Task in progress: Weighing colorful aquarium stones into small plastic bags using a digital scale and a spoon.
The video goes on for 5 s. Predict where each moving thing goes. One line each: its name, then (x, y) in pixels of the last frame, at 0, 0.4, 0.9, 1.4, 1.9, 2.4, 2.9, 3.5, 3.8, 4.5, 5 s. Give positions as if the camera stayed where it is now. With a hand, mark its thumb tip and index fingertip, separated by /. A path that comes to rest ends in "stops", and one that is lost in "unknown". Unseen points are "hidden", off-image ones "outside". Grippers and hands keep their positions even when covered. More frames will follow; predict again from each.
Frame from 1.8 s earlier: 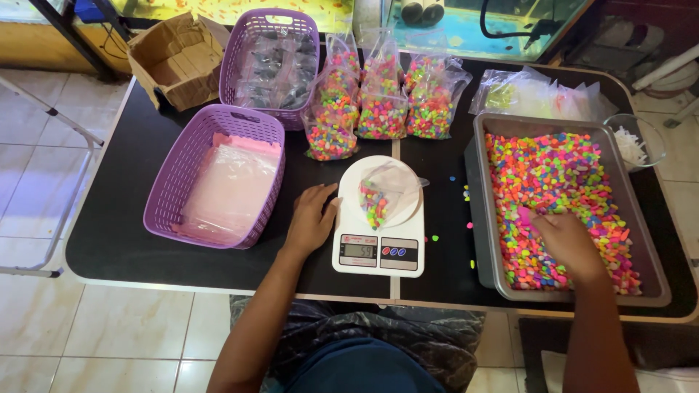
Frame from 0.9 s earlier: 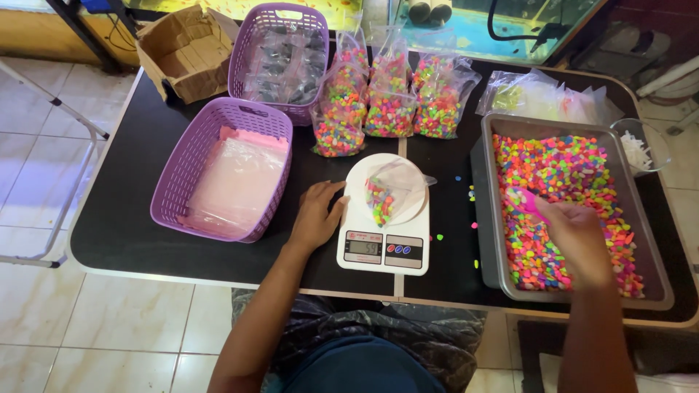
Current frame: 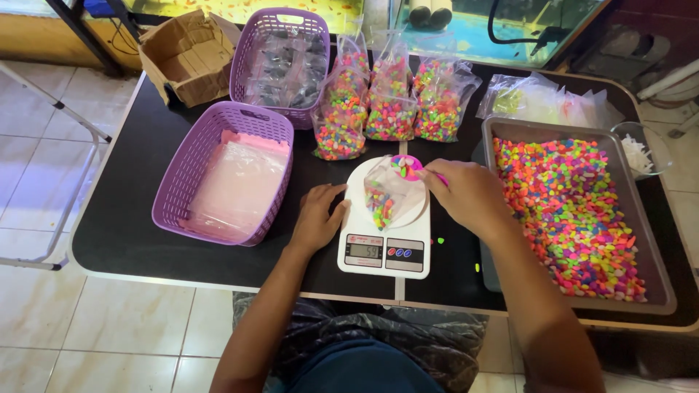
pink plastic spoon: (413, 169) (408, 170) (523, 171) (520, 199) (518, 209) (525, 199) (530, 189) (467, 187) stops
left hand: (345, 203)/(346, 187) (345, 204)/(345, 187) (346, 204)/(346, 186) (346, 203)/(345, 186) (346, 203)/(345, 186) (346, 204)/(345, 186) (345, 204)/(345, 187) (352, 200)/(347, 179) (391, 192)/(385, 175) (394, 188)/(391, 171) (404, 203)/(398, 202)
right hand: (424, 173)/(424, 174) (425, 176)/(427, 174) (534, 172)/(541, 179) (524, 202)/(529, 195) (515, 214)/(513, 222) (531, 203)/(528, 211) (534, 195)/(538, 186) (477, 191)/(473, 176) (474, 191)/(467, 177) (477, 191)/(474, 180) (477, 190)/(473, 179)

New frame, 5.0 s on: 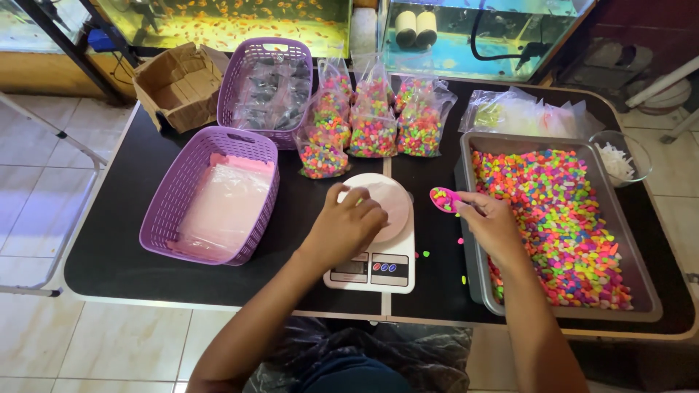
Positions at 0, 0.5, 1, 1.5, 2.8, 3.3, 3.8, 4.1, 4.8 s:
pink plastic spoon: (448, 200) (450, 200) (447, 199) (409, 173) (411, 165) (431, 153) (442, 157) (444, 164) (426, 159)
small clear plastic bag of colorful stones: (382, 210) (381, 199) (387, 200) (374, 201) (374, 201) (377, 199) (385, 196) stops
left hand: (386, 220)/(380, 219) (387, 190)/(379, 177) (387, 208)/(386, 182) (340, 212)/(334, 187) (326, 206)/(323, 188) (335, 182)/(333, 170) (375, 173)/(376, 156) (361, 175)/(379, 182) (386, 192)/(382, 173)
right hand: (458, 205)/(455, 194) (461, 208)/(457, 194) (461, 207)/(455, 195) (418, 178)/(412, 165) (425, 176)/(420, 159) (412, 178)/(428, 180) (420, 174)/(438, 181) (419, 175)/(438, 186) (407, 192)/(417, 174)

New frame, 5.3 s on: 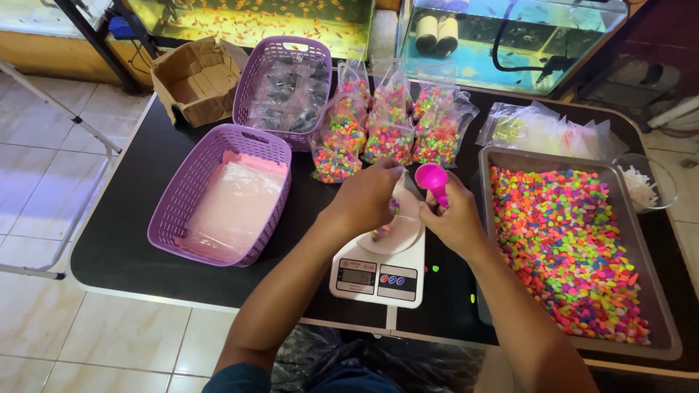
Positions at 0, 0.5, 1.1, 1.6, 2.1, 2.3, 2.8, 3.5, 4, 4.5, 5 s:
small clear plastic bag of colorful stones: (394, 210) (394, 211) (402, 200) (397, 199) (392, 203) (392, 202) (391, 204) (390, 202) (388, 196) (390, 207) (393, 209)
left hand: (388, 205)/(398, 178) (398, 196)/(406, 177) (390, 209)/(390, 195) (389, 201)/(398, 199) (377, 212)/(387, 212) (370, 197)/(381, 196) (374, 209)/(376, 207) (391, 220)/(393, 208) (376, 181)/(371, 183) (368, 219)/(363, 215) (392, 235)/(385, 216)

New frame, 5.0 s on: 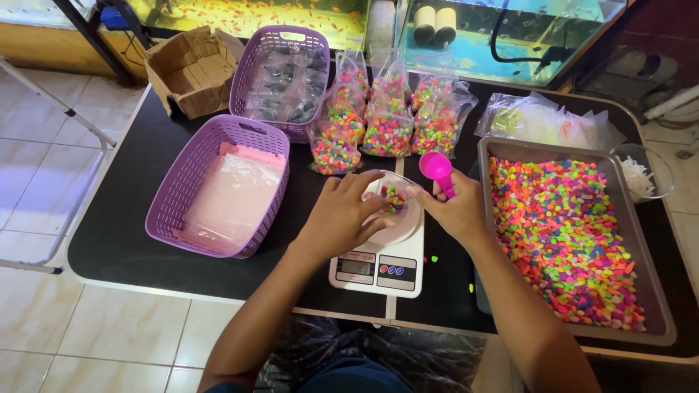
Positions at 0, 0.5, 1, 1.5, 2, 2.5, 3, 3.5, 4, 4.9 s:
pink plastic spoon: (438, 170) (480, 163) (529, 195) (512, 220) (519, 231) (518, 218) (516, 218) (441, 211) (400, 200) (501, 184)
left hand: (392, 224)/(385, 205) (362, 205)/(360, 187) (340, 212)/(343, 203) (333, 209)/(335, 205) (333, 209)/(334, 207) (332, 209)/(333, 208) (335, 211)/(334, 211) (336, 211)/(335, 210) (337, 212)/(337, 210) (331, 223)/(323, 220)
right hand: (416, 191)/(436, 194) (483, 170)/(480, 187) (540, 201)/(534, 187) (519, 224)/(503, 211) (516, 229)/(511, 214) (528, 231)/(523, 205) (513, 235)/(521, 203) (442, 230)/(442, 191) (416, 212)/(401, 199) (509, 196)/(503, 191)

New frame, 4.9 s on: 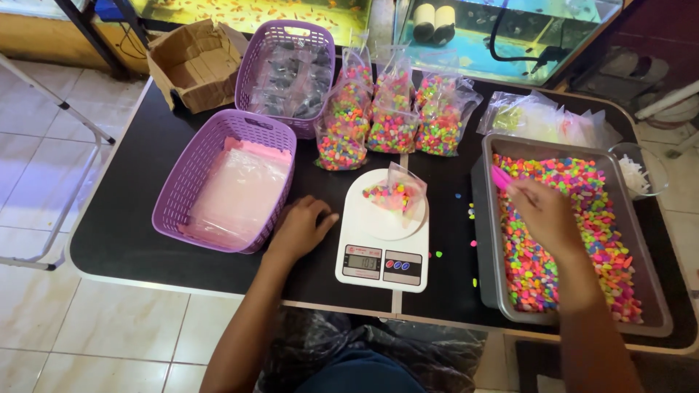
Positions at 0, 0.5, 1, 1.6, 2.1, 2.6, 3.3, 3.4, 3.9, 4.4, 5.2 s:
pink plastic spoon: (503, 180) (519, 203) (522, 207) (513, 217) (512, 238) (513, 233) (526, 219) stops
left hand: (335, 217)/(327, 215) (351, 248)/(351, 248) (503, 248)/(505, 244) (368, 232)/(360, 233) (327, 180)/(326, 181) stops
right hand: (511, 192)/(505, 187) (519, 211)/(518, 210) (522, 217)/(519, 212) (522, 227)/(517, 213) (514, 245)/(508, 235) (515, 232)/(509, 229) (521, 234)/(526, 207) (518, 232)/(524, 210) (522, 228)/(527, 210) (521, 221)/(529, 205) (520, 221)/(530, 208)

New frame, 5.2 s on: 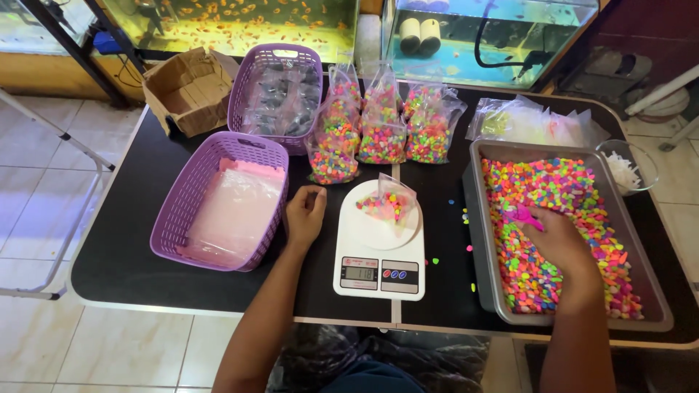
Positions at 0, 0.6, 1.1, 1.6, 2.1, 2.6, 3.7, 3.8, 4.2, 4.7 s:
pink plastic spoon: (523, 216) (523, 215) (526, 214) (522, 215) (523, 214) (523, 210) (425, 213) (413, 209) (398, 196) (402, 195)
right hand: (516, 220)/(525, 207) (517, 220)/(525, 207) (518, 219)/(526, 206) (516, 219)/(520, 205) (516, 218)/(524, 207) (517, 215)/(528, 201) (426, 229)/(428, 204) (413, 224)/(414, 201) (408, 206)/(408, 204) (414, 203)/(410, 203)

